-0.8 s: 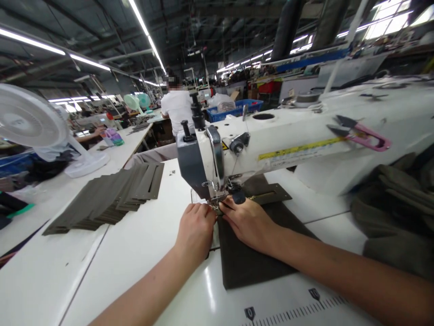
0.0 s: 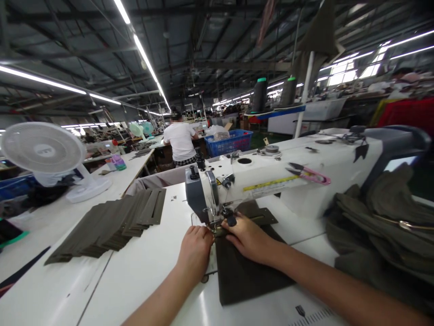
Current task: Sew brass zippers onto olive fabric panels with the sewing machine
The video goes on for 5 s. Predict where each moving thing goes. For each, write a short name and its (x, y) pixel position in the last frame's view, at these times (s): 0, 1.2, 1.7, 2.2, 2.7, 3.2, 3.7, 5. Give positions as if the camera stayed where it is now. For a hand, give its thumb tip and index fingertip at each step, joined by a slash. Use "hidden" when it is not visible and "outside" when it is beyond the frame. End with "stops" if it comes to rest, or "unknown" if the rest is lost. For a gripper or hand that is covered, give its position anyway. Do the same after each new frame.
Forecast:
olive fabric panel with brass zipper: (250, 261) (255, 265) (258, 272) (261, 279) (263, 281) (257, 292) (263, 295) (251, 255)
left hand: (211, 235)/(212, 239) (219, 237)/(218, 238) (211, 280)/(220, 285) (217, 262)/(223, 256) (216, 258)/(220, 260) (211, 252)/(218, 242) (219, 253)/(225, 247) (221, 276)/(228, 267)
right hand: (230, 233)/(222, 225) (201, 319)/(207, 274) unknown

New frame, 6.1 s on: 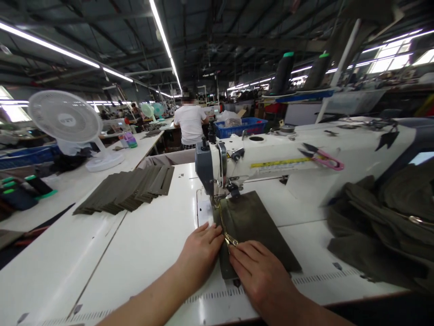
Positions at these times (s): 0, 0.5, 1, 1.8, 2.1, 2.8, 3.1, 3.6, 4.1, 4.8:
olive fabric panel with brass zipper: (252, 231) (248, 217) (246, 208) (239, 209) (242, 207) (244, 204) (242, 202) (242, 195) (245, 201) (243, 197)
left hand: (219, 243)/(228, 238) (217, 229)/(227, 226) (215, 215)/(221, 216) (211, 232)/(223, 214) (214, 231)/(225, 216) (214, 227)/(225, 221) (216, 218)/(224, 217) (215, 217)/(215, 218) (216, 218)/(221, 217) (215, 214)/(219, 214)
right hand: (239, 260)/(226, 259) (233, 245)/(224, 244) (229, 224)/(222, 228) (223, 204)/(225, 206) (224, 199)/(226, 203) (228, 227)/(219, 220) (228, 220)/(218, 214) (224, 214)/(222, 218) (227, 220)/(218, 216) (225, 215)/(218, 210)

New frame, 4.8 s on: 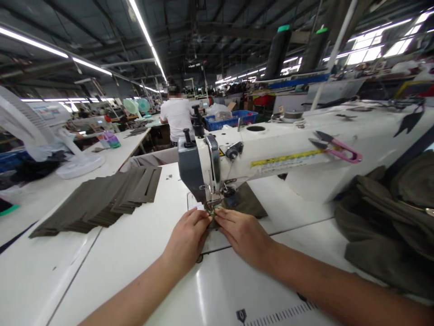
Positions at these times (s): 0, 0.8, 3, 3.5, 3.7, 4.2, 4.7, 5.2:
olive fabric panel with brass zipper: (241, 201) (241, 200) (238, 252) (257, 230) (257, 227) (251, 244) stops
left hand: (209, 226)/(215, 225) (210, 223)/(214, 223) (200, 253)/(205, 269) (282, 297)/(280, 251) (297, 302)/(289, 247) (203, 230)/(209, 220) (208, 224)/(215, 226) (208, 221)/(214, 223)

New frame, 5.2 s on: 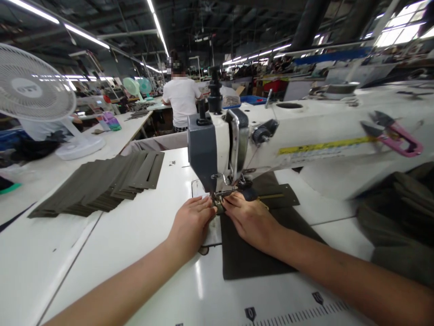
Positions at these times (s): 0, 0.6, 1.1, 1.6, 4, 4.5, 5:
olive fabric panel with brass zipper: (261, 240) (258, 233) (262, 234) (271, 243) outside stops
olive fabric panel with brass zipper: hidden hidden hidden hidden hidden outside (304, 289)
left hand: (214, 212)/(220, 214) (211, 211)/(216, 215) (211, 213)/(217, 218) (214, 222)/(211, 202) unknown
right hand: (229, 209)/(220, 209) (228, 208)/(219, 207) (228, 209)/(220, 209) (223, 234)/(237, 196) outside outside outside

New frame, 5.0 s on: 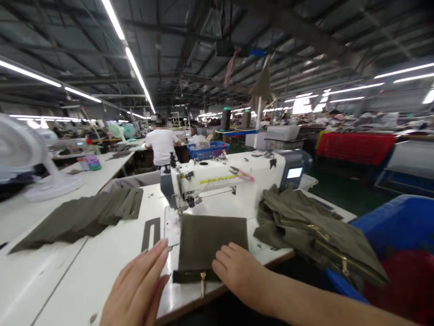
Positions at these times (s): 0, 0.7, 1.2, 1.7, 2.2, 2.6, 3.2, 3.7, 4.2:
olive fabric panel with brass zipper: (212, 244) (237, 261) (218, 276) (219, 260) (220, 254) (220, 259) (215, 254) (215, 257) (212, 258)
slotted olive fabric strip: (151, 235) (151, 235) (151, 235) (151, 235) (151, 235) (151, 235) (151, 235) (151, 235) (157, 277)
right hand: (225, 267)/(221, 271) (223, 226)/(233, 224) (193, 226)/(193, 225) (221, 231)/(226, 227) (219, 215)/(222, 218) (222, 229)/(225, 215) (200, 248)/(195, 231) (200, 248)/(194, 233) (194, 250)/(186, 235)

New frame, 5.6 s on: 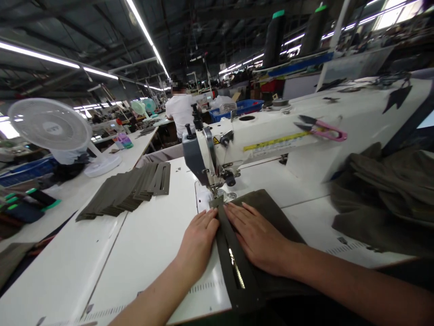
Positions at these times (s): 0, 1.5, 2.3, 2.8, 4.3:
olive fabric panel with brass zipper: (261, 244) (264, 237) (256, 224) (255, 225) (255, 215)
slotted olive fabric strip: (231, 254) (232, 247) (231, 234) (233, 236) (226, 219)
left hand: (215, 228)/(223, 226) (216, 225)/(223, 216) (217, 213)/(224, 208) (218, 213)/(224, 208) (217, 231)/(226, 223)
right hand: (235, 231)/(220, 213) (232, 231)/(217, 212) (234, 221)/(218, 205) (234, 222)/(218, 204) (236, 259)/(224, 257)

